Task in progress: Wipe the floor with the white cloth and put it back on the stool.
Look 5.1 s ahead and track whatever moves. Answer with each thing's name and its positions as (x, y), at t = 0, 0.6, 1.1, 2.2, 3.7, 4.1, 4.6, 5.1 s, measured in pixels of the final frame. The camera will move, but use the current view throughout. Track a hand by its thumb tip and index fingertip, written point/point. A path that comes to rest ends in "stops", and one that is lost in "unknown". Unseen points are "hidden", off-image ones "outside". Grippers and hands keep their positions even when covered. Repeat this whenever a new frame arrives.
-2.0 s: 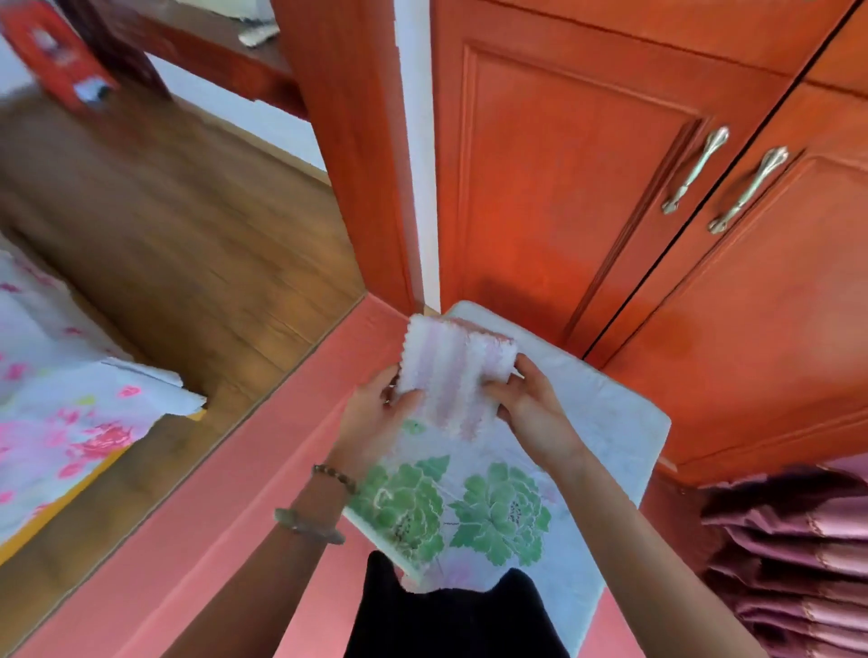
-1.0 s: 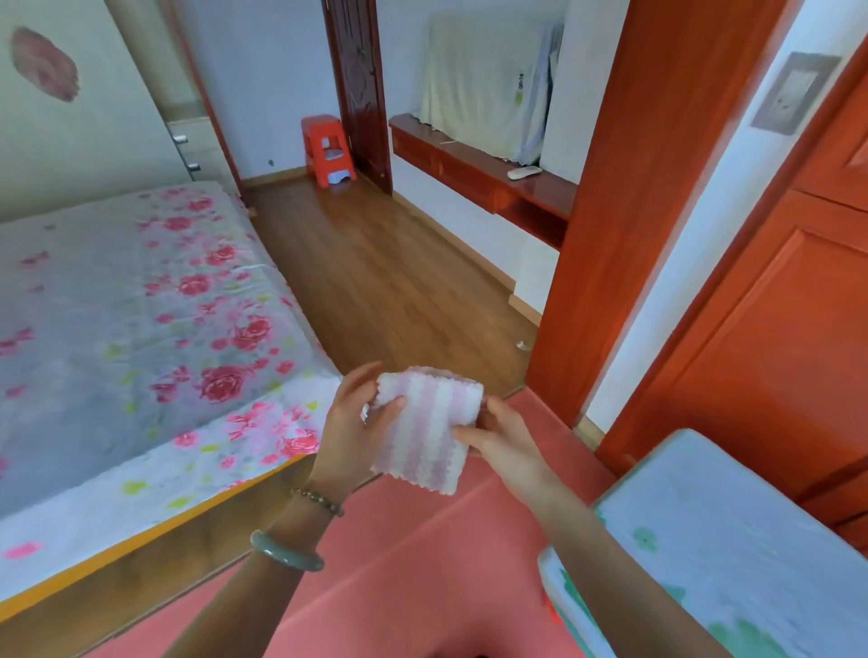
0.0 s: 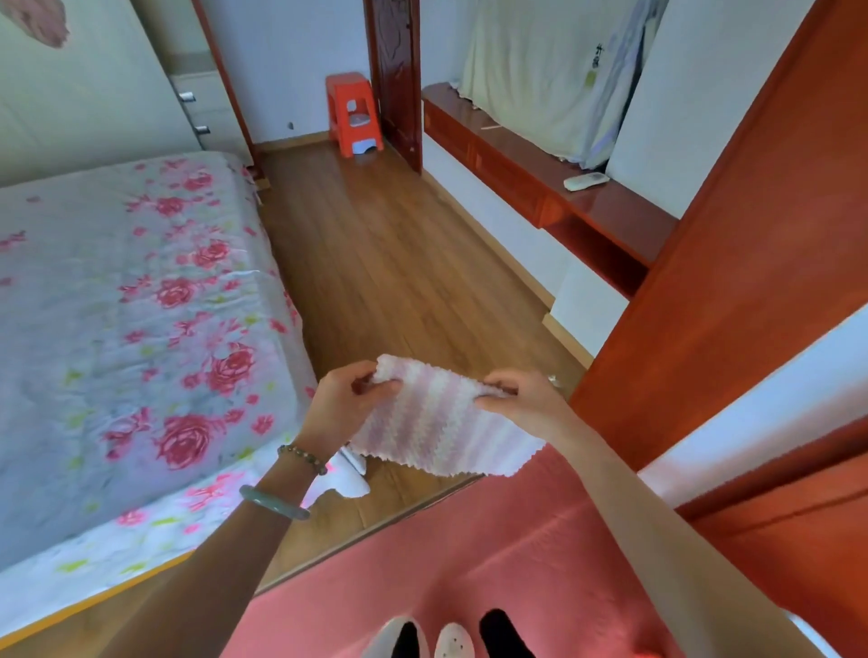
white and pink striped cloth: (441, 419) (446, 286) (431, 239) (422, 329) (413, 331) (427, 317) (439, 315) (412, 327)
left hand: (396, 380)/(388, 385) (402, 273)/(400, 281) (392, 235)/(393, 236) (398, 332)/(398, 330) (386, 340)/(370, 336) stops
right hand: (475, 401)/(492, 407) (465, 266)/(461, 265) (444, 222)/(442, 223) (422, 318)/(422, 319) (402, 334)/(399, 325) (416, 314)/(421, 305) (428, 311)/(433, 304) (402, 325)/(402, 315)

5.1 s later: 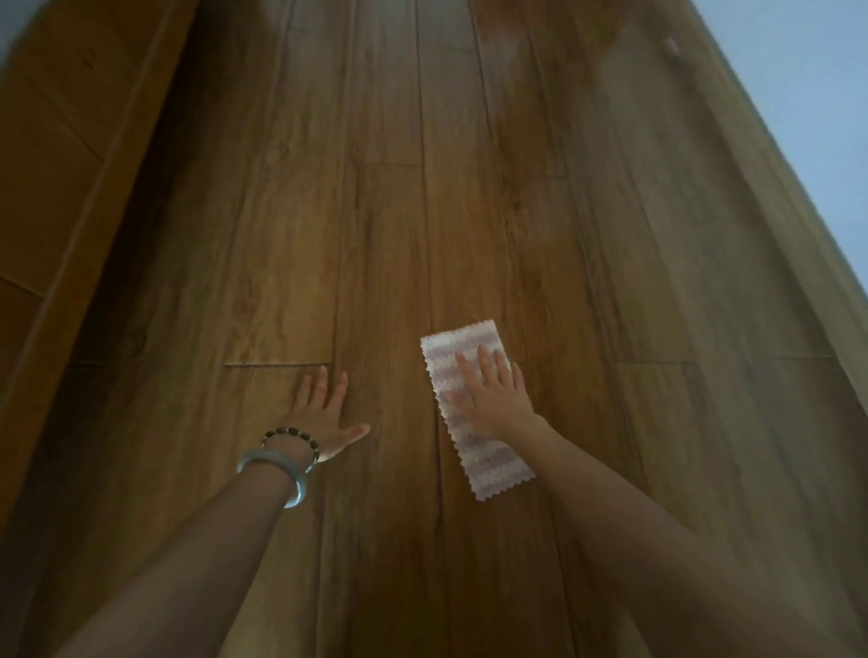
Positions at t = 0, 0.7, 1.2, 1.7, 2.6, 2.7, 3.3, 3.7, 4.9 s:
white and pink striped cloth: (479, 407) (497, 347) (469, 288) (514, 238) (428, 175) (452, 166) (426, 138) (529, 113) (470, 45)
left hand: (368, 422)/(341, 371) (394, 358)/(391, 309) (404, 303)/(396, 270) (412, 235)/(407, 201) (396, 143)/(398, 119) (389, 136)/(392, 114) (391, 108)/(396, 86) (397, 86)/(396, 74) (441, 67)/(419, 56)
right hand: (450, 389)/(464, 347) (458, 341)/(465, 312) (443, 290)/(441, 262) (485, 228)/(502, 203) (398, 170)/(397, 151) (428, 158)/(431, 144) (401, 130)/(405, 113) (510, 99)/(525, 92) (453, 42)/(447, 29)

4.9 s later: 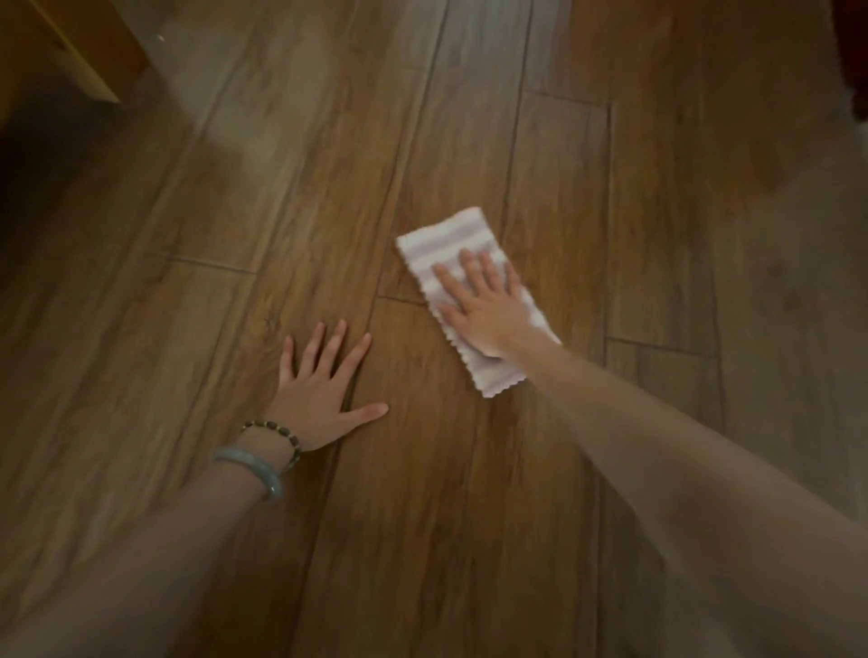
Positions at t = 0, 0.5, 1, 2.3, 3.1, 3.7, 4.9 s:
white and pink striped cloth: (477, 300) (595, 332) (577, 267) (526, 104) (462, 26) (510, 7) (457, 89)
left hand: (387, 402)/(367, 329) (398, 379)/(375, 305) (424, 201)/(424, 133) (418, 76)/(427, 38) (437, 31)/outside (451, 34)/(428, 1) (433, 90)/(431, 77)
right hand: (444, 297)/(442, 258) (557, 320)/(573, 278) (543, 245)/(572, 218) (502, 85)/(528, 68) (432, 21)/outside outside (483, 105)/(486, 89)

